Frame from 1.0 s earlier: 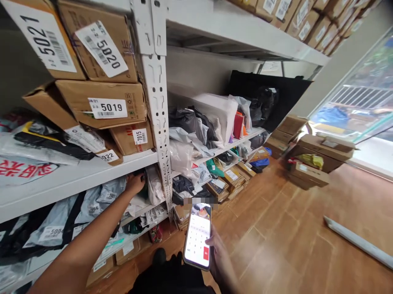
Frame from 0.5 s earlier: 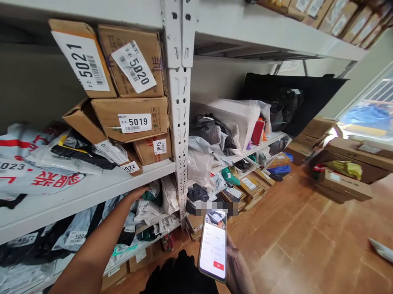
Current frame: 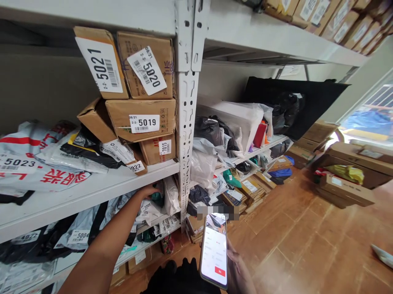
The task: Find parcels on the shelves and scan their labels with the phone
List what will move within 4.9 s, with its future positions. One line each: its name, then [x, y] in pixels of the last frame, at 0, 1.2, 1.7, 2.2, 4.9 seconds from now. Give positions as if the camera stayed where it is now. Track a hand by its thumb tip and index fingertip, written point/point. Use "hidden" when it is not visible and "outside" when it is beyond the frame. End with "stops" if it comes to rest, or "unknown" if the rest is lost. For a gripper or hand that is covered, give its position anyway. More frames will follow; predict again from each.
smartphone: [214, 249] [207, 248] [199, 251] [180, 243] [184, 222]
green plastic parcel: [157, 197] hidden [152, 199] [150, 200] [147, 205]
left hand: [160, 188]/[159, 184] [167, 194]/[165, 181] [154, 186]/[151, 184] [147, 195]/[143, 188] [142, 200]/[142, 195]
right hand: [225, 249]/[215, 229] [219, 249]/[211, 235] [211, 252]/[204, 235] [188, 236]/[182, 232] [187, 237]/[184, 211]

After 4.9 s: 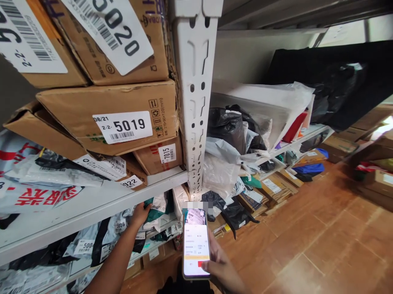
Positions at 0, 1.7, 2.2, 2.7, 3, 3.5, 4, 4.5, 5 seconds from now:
smartphone: [196, 243] [203, 252] [228, 268] [206, 261] [188, 245] [171, 210] [170, 210] [170, 211] [176, 218]
pale pink plastic parcel: [180, 202] [181, 205] [170, 204] [168, 206] [162, 212] [154, 219] [154, 219] [154, 219] [156, 217]
left hand: [150, 203]/[151, 198] [177, 189]/[171, 185] [161, 190]/[159, 188] [158, 192]/[155, 195] [152, 198]/[153, 204] stops
right hand: [200, 266]/[196, 225] [218, 279]/[202, 230] [244, 293]/[230, 250] [218, 281]/[203, 241] [194, 242]/[187, 227] [180, 197]/[170, 199] [179, 197]/[169, 199] [179, 199]/[170, 199] [181, 238]/[177, 206]

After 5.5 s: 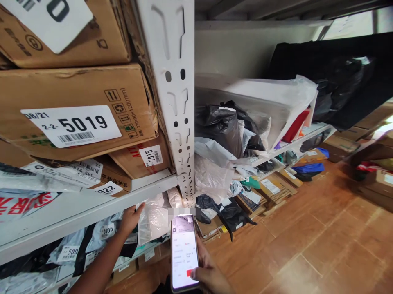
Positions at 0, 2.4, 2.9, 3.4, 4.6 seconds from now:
smartphone: [184, 252] [204, 276] [201, 272] hidden [171, 229]
white printed plastic parcel: hidden [170, 210] [166, 211] [153, 220] [151, 221]
left hand: [144, 203]/[145, 206] [174, 190]/[163, 187] [162, 198]/[157, 198] [157, 204]/[152, 204] [157, 205]/[153, 203]
right hand: [190, 281]/[185, 231] outside/[205, 253] [212, 292]/[200, 250] unknown

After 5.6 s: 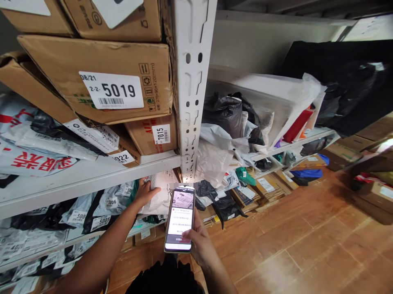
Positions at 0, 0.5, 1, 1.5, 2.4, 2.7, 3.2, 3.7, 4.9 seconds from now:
smartphone: [181, 219] [184, 220] [200, 227] [185, 223] [181, 218] [178, 219] [176, 221] [183, 234] outside
green plastic parcel: [134, 190] [134, 190] [134, 190] [134, 190] [134, 190] [134, 190] [134, 190] [144, 191] [159, 176]
left hand: [158, 188]/[153, 185] [158, 188]/[153, 185] [157, 189]/[154, 185] [158, 190]/[154, 183] [157, 189]/[152, 183] [157, 189]/[153, 183] [158, 188]/[153, 183] [147, 190]/[144, 189] [179, 197]/[174, 178]
right hand: [183, 234]/[185, 202] [186, 244]/[189, 204] [205, 249]/[200, 214] [191, 241]/[192, 208] [185, 236]/[184, 203] [181, 237]/[180, 204] [180, 240]/[179, 206] [197, 235]/[183, 223] outside/[239, 285]

